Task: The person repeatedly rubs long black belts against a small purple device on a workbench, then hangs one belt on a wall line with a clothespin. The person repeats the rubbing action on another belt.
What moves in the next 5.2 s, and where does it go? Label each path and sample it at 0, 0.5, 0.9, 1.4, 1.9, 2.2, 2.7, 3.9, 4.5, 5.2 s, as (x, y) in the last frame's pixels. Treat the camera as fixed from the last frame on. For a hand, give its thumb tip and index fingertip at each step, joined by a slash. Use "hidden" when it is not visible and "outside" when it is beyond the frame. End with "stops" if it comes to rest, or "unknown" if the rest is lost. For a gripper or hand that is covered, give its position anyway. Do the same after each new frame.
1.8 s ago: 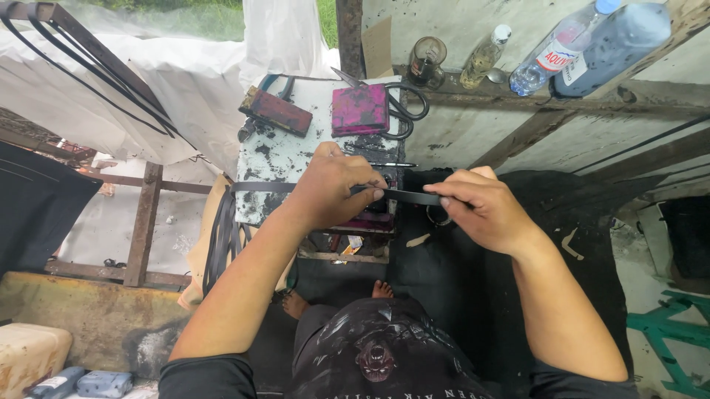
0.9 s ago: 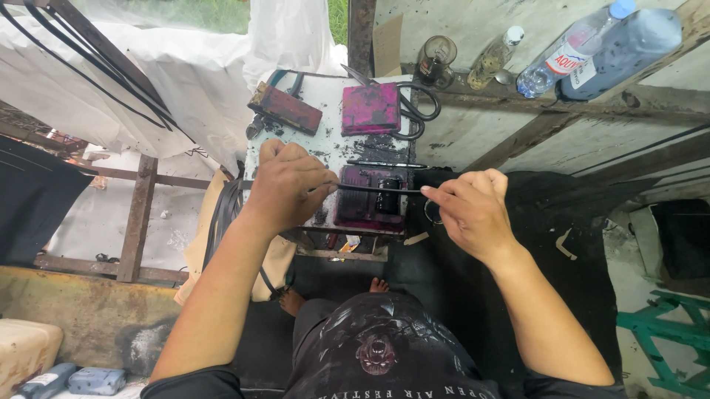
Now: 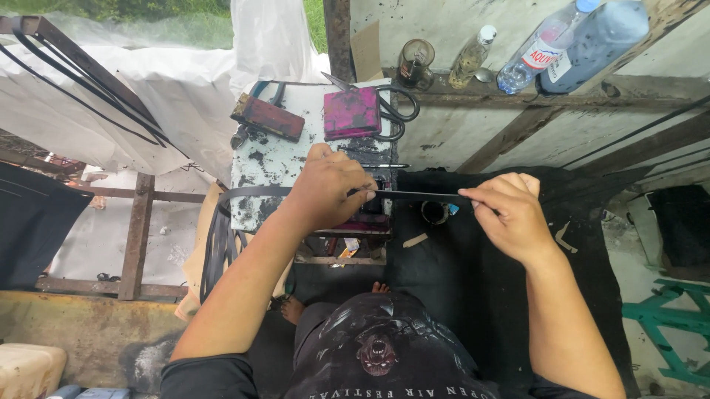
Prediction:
long black belt: (413, 195) (399, 195) (352, 192) (362, 197) (405, 199) (422, 203) (406, 201) (380, 199) (414, 197) (392, 193)
left hand: (372, 191)/(369, 187) (367, 193)/(368, 190) (303, 197)/(306, 190) (318, 197)/(318, 194) (358, 199)/(359, 196) (373, 197)/(372, 193) (369, 199)/(373, 196) (329, 196)/(327, 194) (364, 197)/(362, 192) (337, 193)/(344, 188)
right hand: (476, 198)/(463, 197) (436, 193)/(426, 192) (414, 191)/(401, 192) (424, 199)/(409, 199) (463, 202)/(449, 201) (476, 202)/(467, 201) (445, 199)/(431, 196) (440, 201)/(425, 200) (476, 202)/(464, 201) (445, 194)/(432, 190)

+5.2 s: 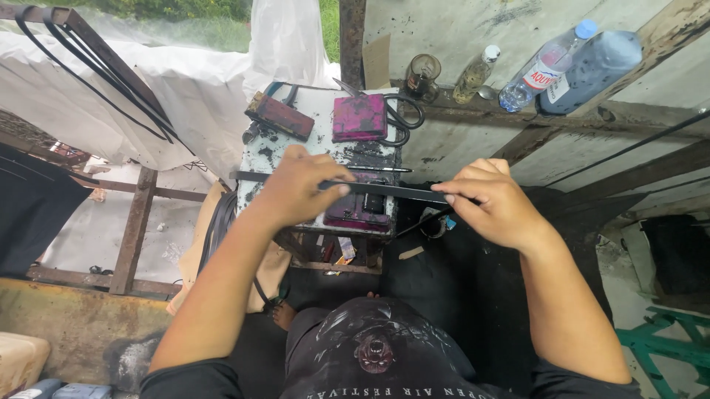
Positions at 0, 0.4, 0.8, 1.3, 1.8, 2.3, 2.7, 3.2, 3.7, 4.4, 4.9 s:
long black belt: (399, 192) (363, 189) (376, 192) (414, 196) (435, 196) (423, 189) (366, 183) (357, 187) (392, 192) (432, 192) (431, 195)
left hand: (347, 188)/(354, 184) (312, 185)/(309, 183) (324, 189)/(323, 186) (361, 192)/(362, 188) (379, 186)/(379, 182) (382, 182)/(386, 179) (302, 179)/(304, 173) (299, 182)/(299, 177) (333, 185)/(331, 181) (375, 189)/(375, 182) (384, 182)/(384, 177)
right hand: (450, 196)/(438, 192) (421, 197)/(406, 193) (432, 199)/(418, 196) (469, 202)/(455, 200) (483, 198)/(474, 196) (460, 194)/(447, 186) (430, 192)/(415, 188) (418, 196)/(401, 191) (451, 201)/(435, 197) (491, 203)/(478, 197) (465, 199)/(452, 196)

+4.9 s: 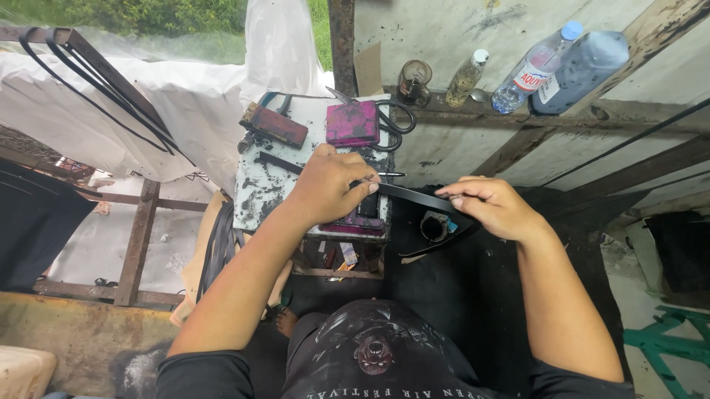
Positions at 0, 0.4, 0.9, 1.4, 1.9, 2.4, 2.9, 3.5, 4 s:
long black belt: (422, 198) (386, 191) (358, 186) (356, 193) (351, 198) (336, 197) (367, 201) (409, 205) (426, 206)
left hand: (375, 187)/(375, 182) (335, 187)/(340, 182) (288, 182)/(290, 178) (285, 185)/(286, 182) (280, 190)/(282, 188) (270, 189)/(269, 185) (302, 195)/(299, 194) (342, 199)/(343, 195) (357, 198)/(357, 200)
right hand: (456, 201)/(443, 198) (437, 202)/(424, 195) (420, 195)/(411, 190) (418, 204)/(407, 200) (415, 206)/(403, 204) (399, 206)/(386, 203) (430, 211)/(417, 208) (473, 214)/(459, 212) (487, 222)/(474, 216)

